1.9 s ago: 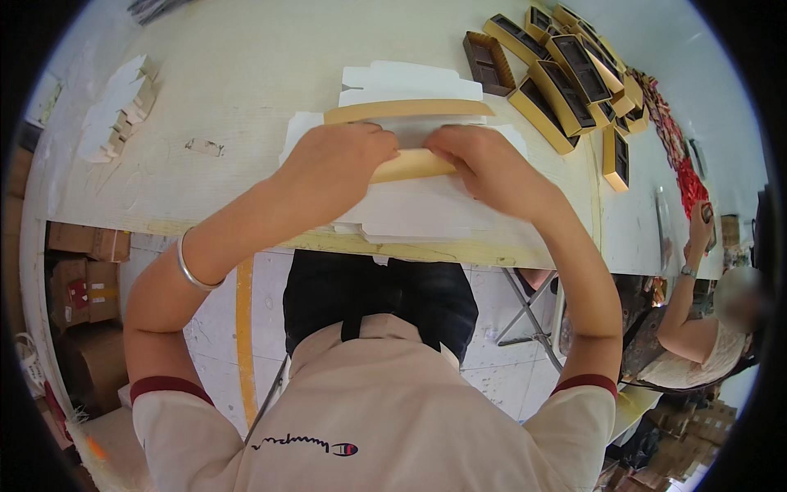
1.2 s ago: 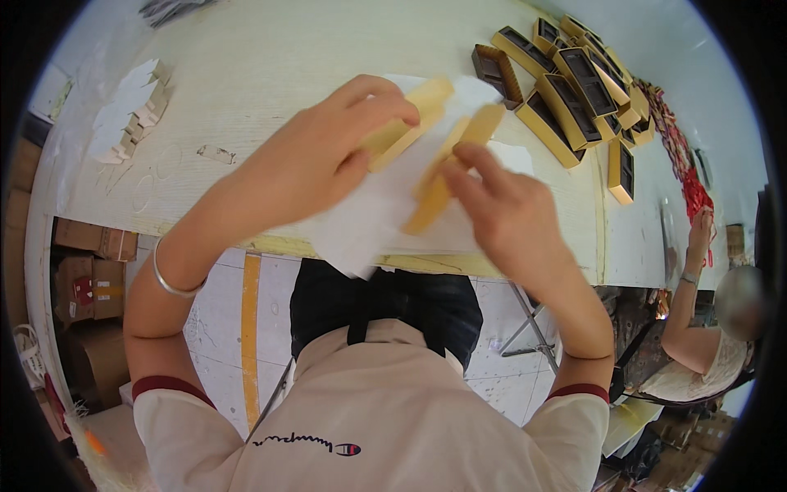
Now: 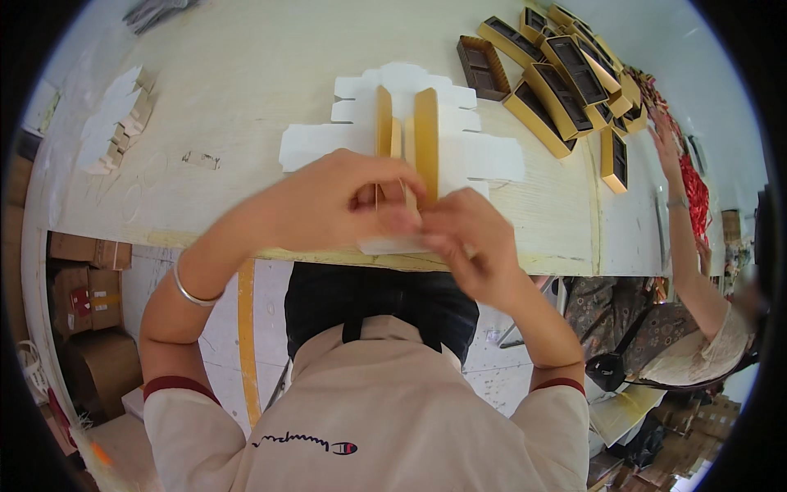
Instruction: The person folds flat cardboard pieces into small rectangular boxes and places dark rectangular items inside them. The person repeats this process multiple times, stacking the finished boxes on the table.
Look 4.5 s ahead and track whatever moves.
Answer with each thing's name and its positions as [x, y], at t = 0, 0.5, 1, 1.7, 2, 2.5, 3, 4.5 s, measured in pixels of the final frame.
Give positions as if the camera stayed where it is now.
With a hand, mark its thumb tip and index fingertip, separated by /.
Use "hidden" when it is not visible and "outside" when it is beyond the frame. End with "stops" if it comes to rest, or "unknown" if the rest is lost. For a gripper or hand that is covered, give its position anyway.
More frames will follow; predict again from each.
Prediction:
gold cardboard box: [407, 166] [404, 166] [412, 115] [403, 176] [404, 168] [410, 165] [406, 164] [415, 193]
dark brown plastic tray: [483, 68] [483, 68] [483, 68] [483, 68] [483, 68] [483, 68] [483, 68] [424, 161]
left hand: [399, 228]/[402, 200] [404, 224]/[393, 215] [359, 171]/[372, 132] [384, 241]/[389, 219] [400, 231]/[409, 219] [412, 237]/[409, 192] [398, 231]/[393, 222] [370, 203]/[411, 127]
right hand: [425, 247]/[416, 200] [417, 231]/[416, 212] [478, 158]/[481, 145] [443, 237]/[437, 216] [431, 247]/[424, 208] [433, 224]/[447, 211] [428, 235]/[413, 213] [484, 172]/[490, 132]

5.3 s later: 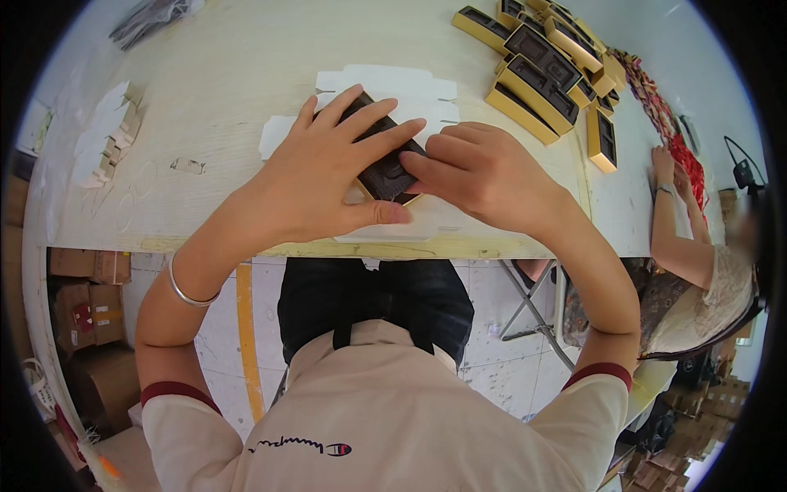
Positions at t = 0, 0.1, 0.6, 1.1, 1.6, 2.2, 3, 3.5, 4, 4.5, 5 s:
gold cardboard box: [375, 160] [373, 161] [374, 164] [529, 90] [536, 107] stops
dark brown plastic tray: [378, 150] [378, 156] [376, 159] [539, 81] [542, 88] [545, 97] stops
clear plastic bag: hidden hidden hidden hidden [159, 17] [159, 17] [159, 17] [161, 21] [203, 62] [246, 90] [204, 120]
short stack of dark trays: hidden hidden hidden hidden hidden [183, 1] [183, 1] [198, 2] [217, 115] [223, 169] [220, 193]
tall stack of dark trays: hidden hidden hidden hidden [149, 22] [149, 22] [149, 22] [155, 27] [229, 51] [281, 78] [224, 97]
left hand: [388, 208]/[411, 124] [394, 213]/[413, 128] [374, 230]/[402, 134] [247, 416]/[263, 337] unknown
right hand: [428, 188]/[406, 160] [430, 192]/[405, 162] [388, 248]/[407, 176] [561, 130]/[562, 93] [463, 53]/[458, 21] [455, 92]/[452, 94] [192, 25]/[223, 4] outside [246, 131]/[236, 134] [221, 217]/[246, 235] [265, 232]/[264, 235]

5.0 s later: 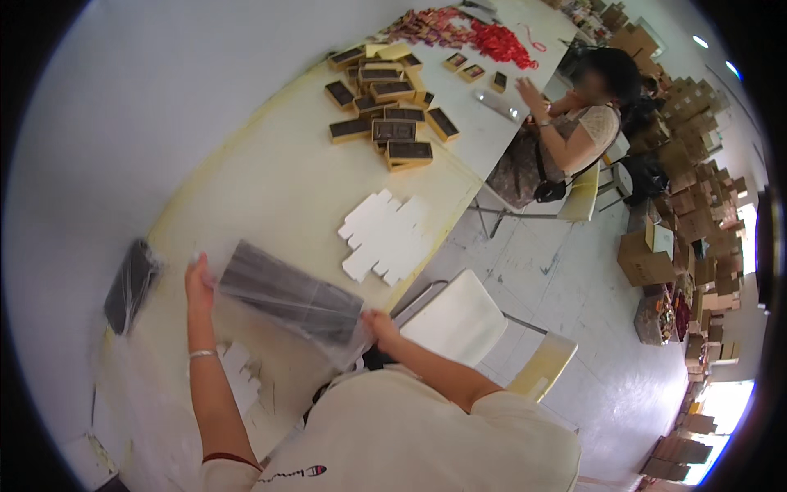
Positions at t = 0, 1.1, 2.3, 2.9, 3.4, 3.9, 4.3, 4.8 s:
clear plastic bag: [295, 301] [260, 323] [142, 477] [156, 421] stops
short stack of dark trays: [336, 317] [264, 316] [296, 336] [297, 354] [322, 248] [326, 186] stops
tall stack of dark trays: [268, 285] [243, 252] [261, 274] [261, 274] [261, 274] [269, 277] [277, 271] [256, 237]
left hand: [200, 253]/[201, 257] [301, 339]/[310, 333] unknown
right hand: [360, 312]/[359, 314] [314, 398]/[323, 402] [315, 322]/[313, 322] [309, 357]/[313, 331] [343, 253]/[322, 223] [368, 181]/[365, 155] [270, 258]/[286, 239] [273, 262]/[276, 214]

